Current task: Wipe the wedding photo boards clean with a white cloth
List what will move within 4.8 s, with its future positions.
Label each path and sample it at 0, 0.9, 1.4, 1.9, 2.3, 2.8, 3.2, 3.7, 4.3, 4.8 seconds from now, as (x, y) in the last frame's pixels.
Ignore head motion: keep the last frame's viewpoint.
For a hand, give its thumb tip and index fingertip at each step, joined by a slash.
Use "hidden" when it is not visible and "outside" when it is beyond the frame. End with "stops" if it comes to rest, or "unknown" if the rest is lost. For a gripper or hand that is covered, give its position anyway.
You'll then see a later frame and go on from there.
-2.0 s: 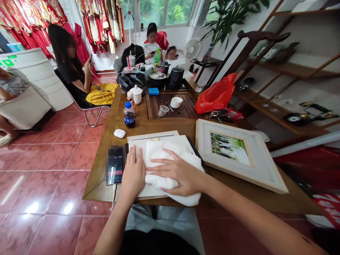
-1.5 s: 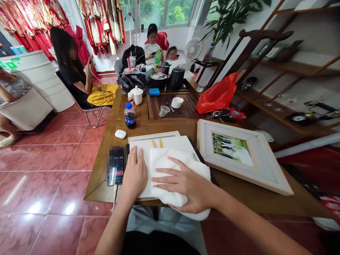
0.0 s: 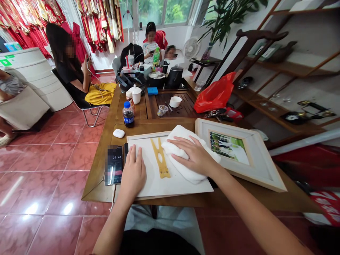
white cloth: (189, 153) (177, 148) (172, 159) (185, 181) (206, 182) (188, 148) (192, 162) (191, 160) (193, 165) (190, 164)
right hand: (172, 156)/(166, 144) (159, 145)/(154, 135) (155, 171)/(146, 157) (182, 206)/(160, 192) (196, 196)/(179, 183) (169, 149)/(164, 141) (174, 170)/(164, 157) (175, 166)/(165, 154) (175, 174)/(163, 160) (173, 168)/(164, 155)

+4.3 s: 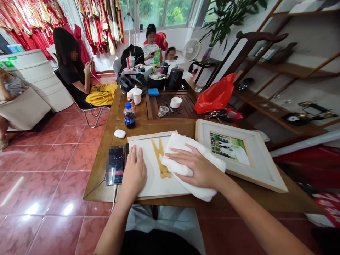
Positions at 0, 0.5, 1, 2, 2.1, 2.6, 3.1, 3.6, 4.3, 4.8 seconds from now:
white cloth: (193, 165) (191, 164) (173, 154) (169, 152) (168, 152) (173, 169) (174, 178) (194, 180) (193, 155) (193, 159)
right hand: (176, 174)/(164, 160) (174, 167)/(165, 155) (158, 165)/(148, 154) (156, 162)/(146, 150) (155, 163)/(146, 152) (167, 189)/(147, 177) (171, 211)/(147, 192) (188, 211)/(166, 191) (184, 154)/(175, 142) (177, 167)/(168, 154)

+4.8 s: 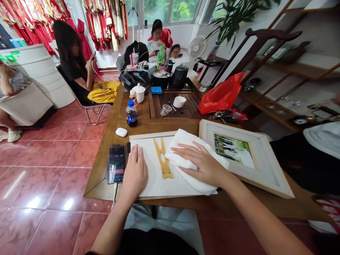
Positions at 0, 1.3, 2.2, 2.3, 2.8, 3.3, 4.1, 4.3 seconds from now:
white cloth: (195, 160) (197, 178) (181, 165) (185, 173) (179, 154) (172, 157) (185, 154) (181, 160)
right hand: (179, 168)/(170, 154) (181, 196)/(166, 173) (166, 179)/(154, 165) (171, 192)/(157, 175) (161, 158)/(153, 146) (158, 172)/(147, 161) (168, 152)/(160, 141) (163, 171)/(153, 158)

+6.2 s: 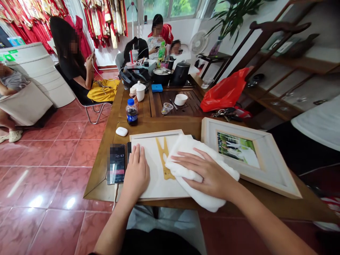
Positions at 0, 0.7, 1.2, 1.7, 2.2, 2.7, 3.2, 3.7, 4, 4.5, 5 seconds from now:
white cloth: (201, 171) (175, 158) (181, 155) (194, 153) (207, 172) (211, 181) (198, 154) (216, 187) (240, 188) (287, 141) (234, 147)
left hand: (144, 162)/(144, 147) (143, 162)/(145, 150) (143, 162)/(144, 147) (143, 162)/(144, 148) (143, 162)/(143, 148) (143, 162)/(143, 148) (142, 161)/(142, 147) (143, 159)/(143, 146) (142, 160)/(144, 147) (142, 161)/(143, 148) (152, 182)/(151, 162)
right hand: (183, 178)/(171, 163) (154, 162)/(146, 151) (162, 157)/(153, 144) (177, 150)/(171, 140) (186, 174)/(177, 158) (187, 181)/(177, 164) (176, 151)/(171, 140) (189, 190)/(179, 171) (239, 184)/(241, 166) (262, 148)/(269, 128) (224, 142)/(220, 133)

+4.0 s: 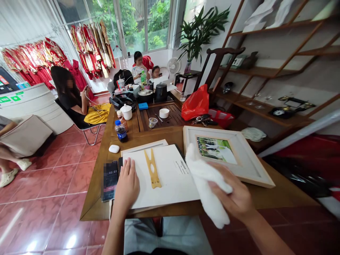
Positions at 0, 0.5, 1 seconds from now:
white cloth: (208, 184) (234, 140) (210, 150)
left hand: (134, 173)/(135, 160) (134, 174)/(134, 161) (144, 193)/(141, 173)
right hand: (209, 181)/(204, 164) (221, 148)/(221, 131) (201, 147)/(197, 140)

